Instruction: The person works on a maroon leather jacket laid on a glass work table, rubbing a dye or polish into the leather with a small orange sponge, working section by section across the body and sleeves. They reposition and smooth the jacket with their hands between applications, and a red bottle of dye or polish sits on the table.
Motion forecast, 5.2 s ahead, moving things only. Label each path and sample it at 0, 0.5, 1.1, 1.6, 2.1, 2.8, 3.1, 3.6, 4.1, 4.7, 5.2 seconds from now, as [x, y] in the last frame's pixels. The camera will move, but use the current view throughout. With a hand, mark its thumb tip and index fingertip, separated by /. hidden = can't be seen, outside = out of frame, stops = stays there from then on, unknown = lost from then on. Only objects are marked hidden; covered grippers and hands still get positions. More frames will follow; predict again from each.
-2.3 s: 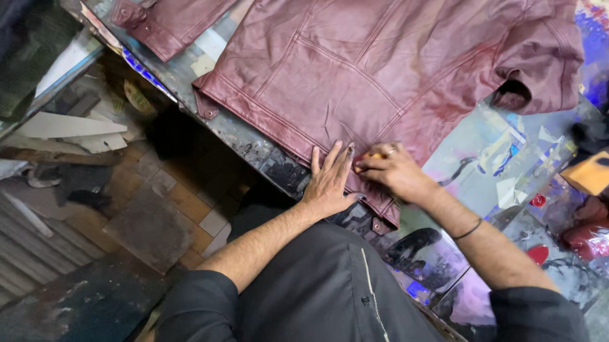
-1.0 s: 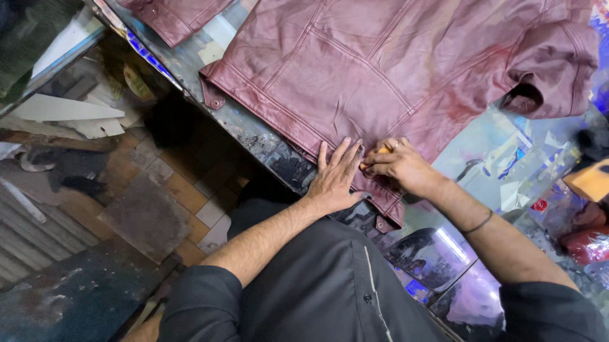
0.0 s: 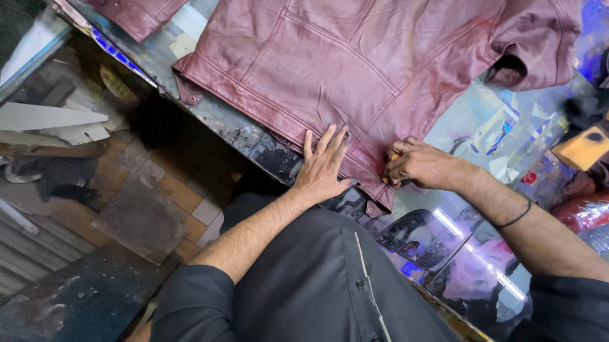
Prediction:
small orange dye-stained sponge: [394, 156] [389, 160] [353, 148] [370, 141] [359, 141] [393, 88] [385, 102] [388, 102] [407, 84] [376, 128] [394, 100]
left hand: [352, 184]/[347, 135] [351, 185]/[348, 139] [353, 183]/[348, 133] [352, 175]/[347, 133] [354, 176]/[348, 130] [355, 176]/[350, 133] [354, 175]/[350, 133] [363, 109]/[382, 72] [359, 113]/[379, 78] [343, 129]/[361, 93] [341, 134]/[360, 97]
right hand: [407, 184]/[397, 184] [395, 184]/[382, 179] [366, 164]/[350, 154] [369, 160]/[365, 146] [368, 148]/[359, 143] [391, 100]/[386, 97] [396, 112]/[385, 104] [394, 110]/[390, 96] [399, 106]/[395, 96] [389, 137]/[380, 121] [391, 128]/[382, 113]

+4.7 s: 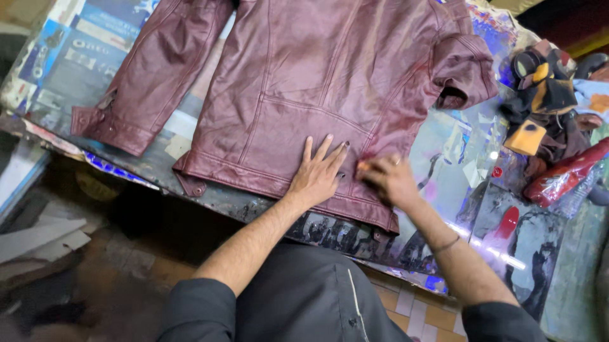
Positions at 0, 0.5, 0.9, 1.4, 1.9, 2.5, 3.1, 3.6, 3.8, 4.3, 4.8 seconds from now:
small orange dye-stained sponge: [364, 168] [372, 142] [359, 182] [368, 195] [385, 194] [369, 184] [376, 158] [383, 152] [389, 165] [399, 159] [406, 118]
left hand: [336, 177]/[345, 144] [336, 181]/[344, 147] [334, 177]/[344, 149] [333, 180]/[343, 150] [355, 214]/[352, 170] [344, 217]/[345, 174] [343, 216]/[343, 173] [340, 215]/[340, 172] stops
right hand: [377, 173]/[366, 162] [377, 164]/[365, 155] [366, 202]/[352, 195] [381, 207]/[366, 195] [394, 202]/[386, 193] [382, 187]/[373, 177] [387, 165]/[376, 157] [395, 162]/[384, 150] [389, 183]/[380, 171] [385, 178]/[379, 167] [390, 131]/[384, 120]

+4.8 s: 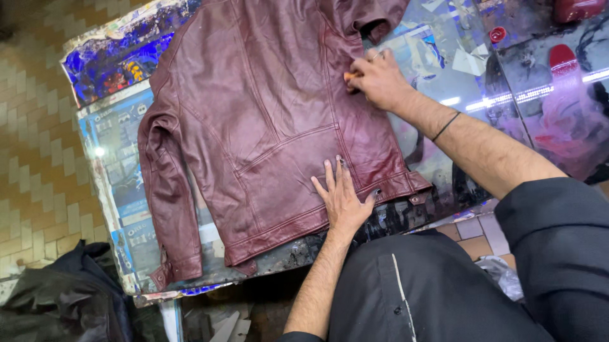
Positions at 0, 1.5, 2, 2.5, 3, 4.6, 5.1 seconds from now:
maroon leather jacket: [268, 109] [268, 109] [271, 107] [270, 150] [298, 195] [310, 177] [310, 177]
small orange dye-stained sponge: [350, 78] [539, 103] [565, 142] [565, 142] [565, 142] [549, 144] [551, 141]
left hand: [374, 196]/[342, 163] [308, 196]/[288, 182] [246, 206]/[220, 200] [328, 247]/[299, 250] [420, 246]/[412, 225] [274, 122]/[278, 104] [286, 145]/[282, 123]
right hand: [354, 95]/[341, 92] [528, 123]/[531, 112] [452, 189]/[460, 159] [397, 111]/[404, 68] [434, 153]/[453, 120] [540, 147]/[575, 123] [521, 138]/[557, 121]

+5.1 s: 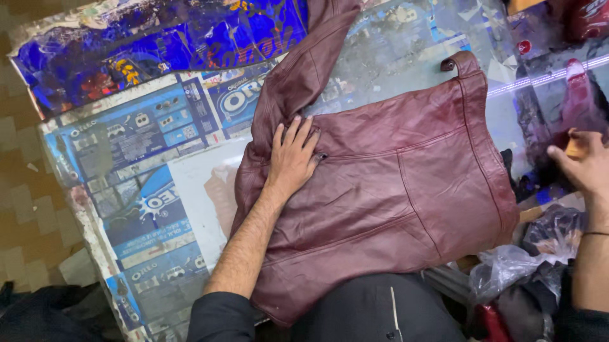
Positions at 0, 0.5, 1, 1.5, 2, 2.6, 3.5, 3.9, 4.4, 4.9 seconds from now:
small orange dye-stained sponge: [577, 146] [489, 164] [360, 148] [378, 139] [373, 133] [400, 138] [356, 110] [380, 128] [540, 135] [546, 141]
left hand: [323, 157]/[318, 133] [318, 168]/[317, 132] [325, 170]/[312, 126] [326, 170]/[314, 126] [327, 170]/[314, 126] [324, 171]/[312, 129] [316, 173]/[298, 129] [316, 171]/[297, 127] [290, 153]/[279, 131] [266, 123]/[244, 112]
right hand: [544, 143]/[576, 127] [514, 164]/[493, 154] [366, 161]/[355, 153] [378, 163]/[364, 149] [373, 148]/[362, 140] [395, 157]/[384, 148] [353, 129]/[339, 121] [390, 142]/[376, 131] [532, 140]/[561, 124] [474, 164]/[484, 161]

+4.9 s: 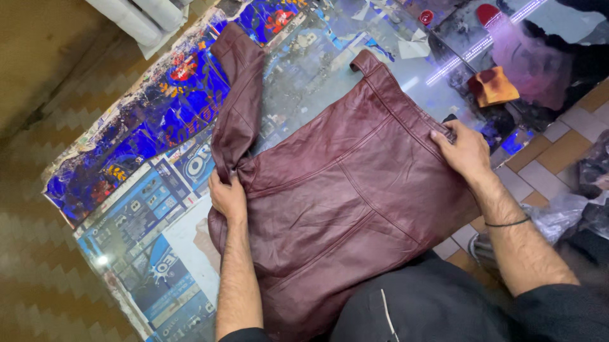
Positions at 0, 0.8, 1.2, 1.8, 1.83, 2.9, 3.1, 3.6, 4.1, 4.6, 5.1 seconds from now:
maroon leather jacket: [324, 204] [289, 170] [285, 179] stops
small orange dye-stained sponge: [493, 87] [493, 87] [493, 87] [513, 22] [516, 12] [538, 66] [529, 52] [520, 68] [357, 75] [359, 66] [374, 78]
left hand: [233, 170]/[213, 168] [284, 189]/[264, 170] [359, 131]/[334, 111] [403, 107]/[373, 87] [403, 107]/[373, 86] [406, 102]/[377, 83] [405, 102]/[378, 83] [347, 108]/[338, 88] [358, 108]/[344, 83] [365, 104]/[351, 82] [366, 103]/[352, 79]
right hand: [435, 136]/[446, 127] [391, 85]/[391, 77] [426, 101]/[434, 80] [511, 29]/[512, 15] [510, 20]/[511, 6] [547, 61]/[530, 64] [545, 53]/[535, 52] [514, 73]/[510, 61] [368, 69]/[355, 71] [372, 67]/[361, 70] [390, 75]/[374, 80]

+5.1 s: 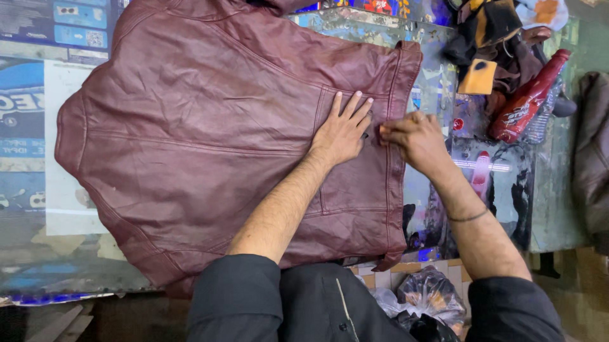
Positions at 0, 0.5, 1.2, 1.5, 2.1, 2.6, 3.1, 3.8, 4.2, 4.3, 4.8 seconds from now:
small orange dye-stained sponge: [384, 132] [384, 170] [376, 160] [386, 143] [377, 111] [384, 147] [384, 171] [375, 169] [388, 199] [374, 205] [376, 208]
left hand: [360, 142]/[368, 114] [359, 139]/[367, 111] [360, 189]/[362, 152] [361, 189]/[360, 153] [359, 192]/[357, 155] [358, 190]/[355, 155] [354, 210]/[355, 179] [352, 214]/[355, 183] stops
right hand: [395, 142]/[383, 133] [395, 175]/[383, 167] [389, 170]/[376, 163] [393, 162]/[381, 152] [386, 119]/[375, 114] [384, 162]/[377, 154] [383, 188]/[375, 179] [378, 182]/[370, 171] [387, 218]/[378, 207] [380, 215]/[371, 204] [381, 213]/[373, 205]

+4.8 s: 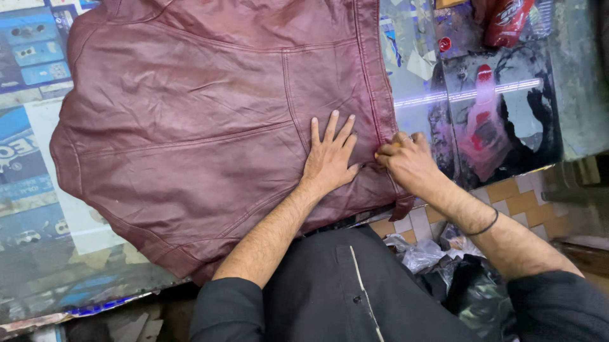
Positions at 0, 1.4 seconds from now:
small orange dye-stained sponge: [380, 156] [379, 98]
left hand: [357, 169]/[353, 136] [350, 169]/[344, 123]
right hand: [387, 160]/[378, 154] [376, 117]/[365, 112]

